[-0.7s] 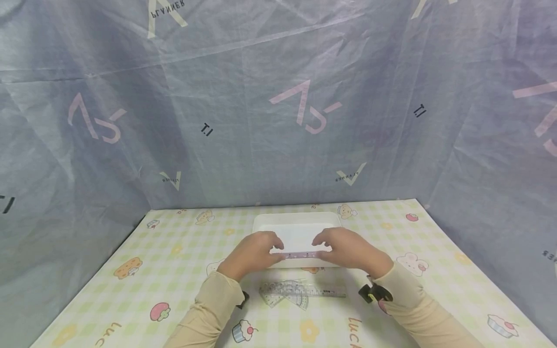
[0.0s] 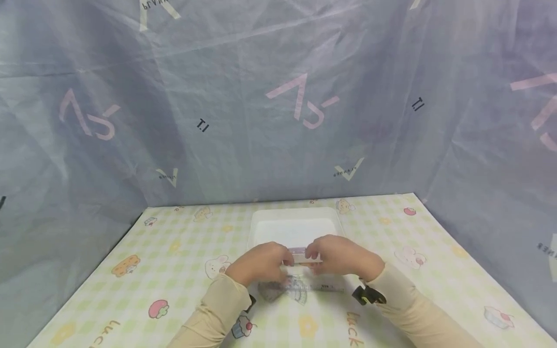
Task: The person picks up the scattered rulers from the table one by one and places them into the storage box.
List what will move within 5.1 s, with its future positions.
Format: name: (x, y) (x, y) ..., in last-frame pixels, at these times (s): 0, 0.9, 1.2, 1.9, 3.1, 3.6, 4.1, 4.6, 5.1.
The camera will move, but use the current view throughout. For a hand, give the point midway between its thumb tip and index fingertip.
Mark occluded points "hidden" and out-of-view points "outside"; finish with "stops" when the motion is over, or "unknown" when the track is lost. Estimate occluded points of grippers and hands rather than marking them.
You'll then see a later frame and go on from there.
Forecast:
clear wavy-edged ruler: (306, 284) (305, 284) (305, 284) (305, 283) (304, 281) (303, 276) (301, 268) (300, 254) (299, 245)
left hand: (291, 276) (283, 289) (282, 289) (282, 287) (283, 279) (283, 276) (280, 267) (279, 254) (280, 247)
right hand: (312, 266) (323, 289) (323, 289) (322, 289) (324, 282) (323, 280) (324, 269) (320, 257) (318, 246)

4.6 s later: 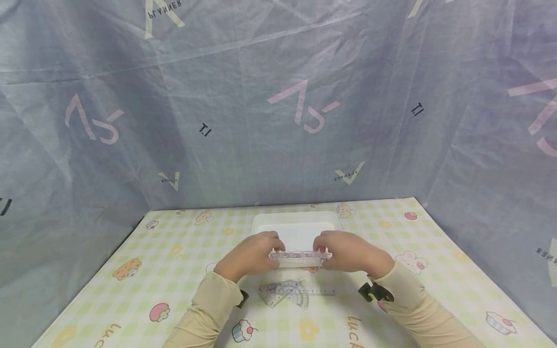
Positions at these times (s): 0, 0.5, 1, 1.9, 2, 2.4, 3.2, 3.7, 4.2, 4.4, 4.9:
clear wavy-edged ruler: (301, 257) (300, 248) (300, 245) (299, 251) stops
left hand: (280, 258) (281, 250) (281, 248) (280, 254) (280, 254) (280, 255) (279, 254) (280, 250) (283, 252) (284, 257) (289, 272)
right hand: (321, 260) (319, 249) (318, 247) (318, 253) (319, 253) (318, 253) (318, 252) (317, 248) (313, 251) (311, 254) (308, 266)

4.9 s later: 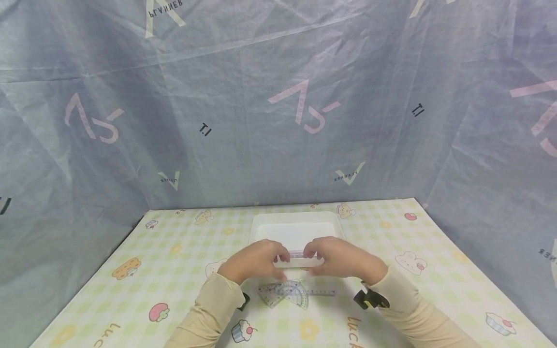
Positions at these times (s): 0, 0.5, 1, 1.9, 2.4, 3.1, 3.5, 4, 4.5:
left hand: (289, 272) (289, 285) (287, 289) (285, 294) (283, 295) stops
right hand: (308, 266) (312, 280) (314, 287) (321, 293) stops

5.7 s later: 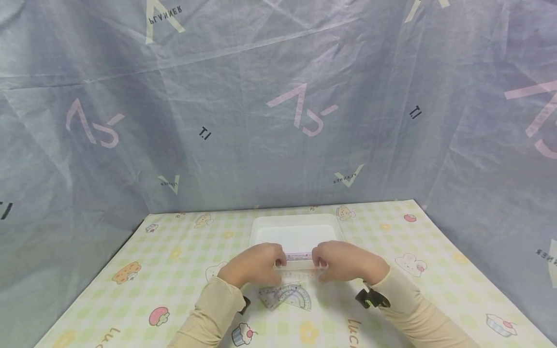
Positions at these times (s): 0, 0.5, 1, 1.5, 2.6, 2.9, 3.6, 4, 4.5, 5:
clear straight ruler with blue markings: (298, 276) (299, 265) (299, 256) (298, 252) (296, 257) stops
left hand: (281, 272) (279, 263) (282, 253) (282, 253) (283, 260) (283, 259) (281, 255) (284, 259) (285, 279) (277, 296)
right hand: (321, 273) (319, 263) (316, 253) (315, 252) (311, 260) (312, 260) (313, 255) (308, 255) (302, 267) (299, 273)

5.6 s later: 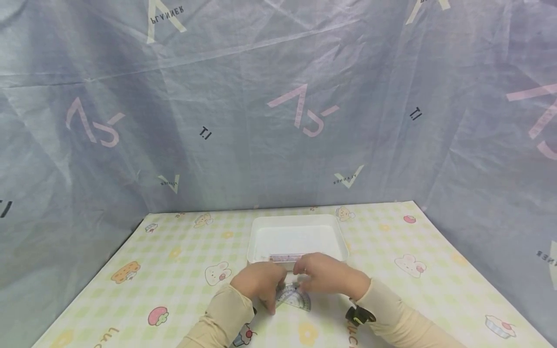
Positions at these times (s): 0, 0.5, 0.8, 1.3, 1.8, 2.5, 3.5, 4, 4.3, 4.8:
clear triangular set square: (278, 296) (282, 295) (283, 295) (283, 295) (285, 294) (289, 288) (287, 275) (289, 265) (290, 261) (293, 253)
clear semicircular protractor: (295, 298) (298, 301) (298, 302) (298, 302) (298, 302) (301, 301) (303, 307) stops
left hand: (278, 301) (279, 302) (280, 301) (279, 301) (276, 305) (283, 294) (281, 279) (285, 269) (285, 261) (286, 259)
right hand: (297, 283) (298, 291) (300, 295) (303, 296) (304, 298) (304, 293) (301, 275) (304, 266) (307, 262) (310, 258)

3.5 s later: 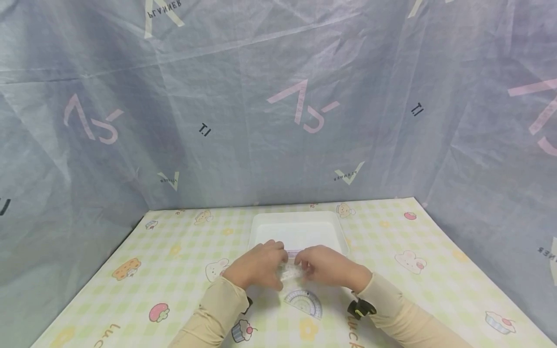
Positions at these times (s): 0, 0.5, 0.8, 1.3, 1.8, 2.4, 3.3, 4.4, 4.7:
clear triangular set square: (287, 273) (289, 262) (291, 258) (293, 251) stops
left hand: (281, 276) (285, 266) (285, 259) (286, 256) (287, 255) (287, 255) (294, 263) (299, 297) (300, 300)
right hand: (301, 272) (304, 263) (307, 260) (310, 255) (310, 256) (309, 254) (306, 261) (307, 297) (303, 299)

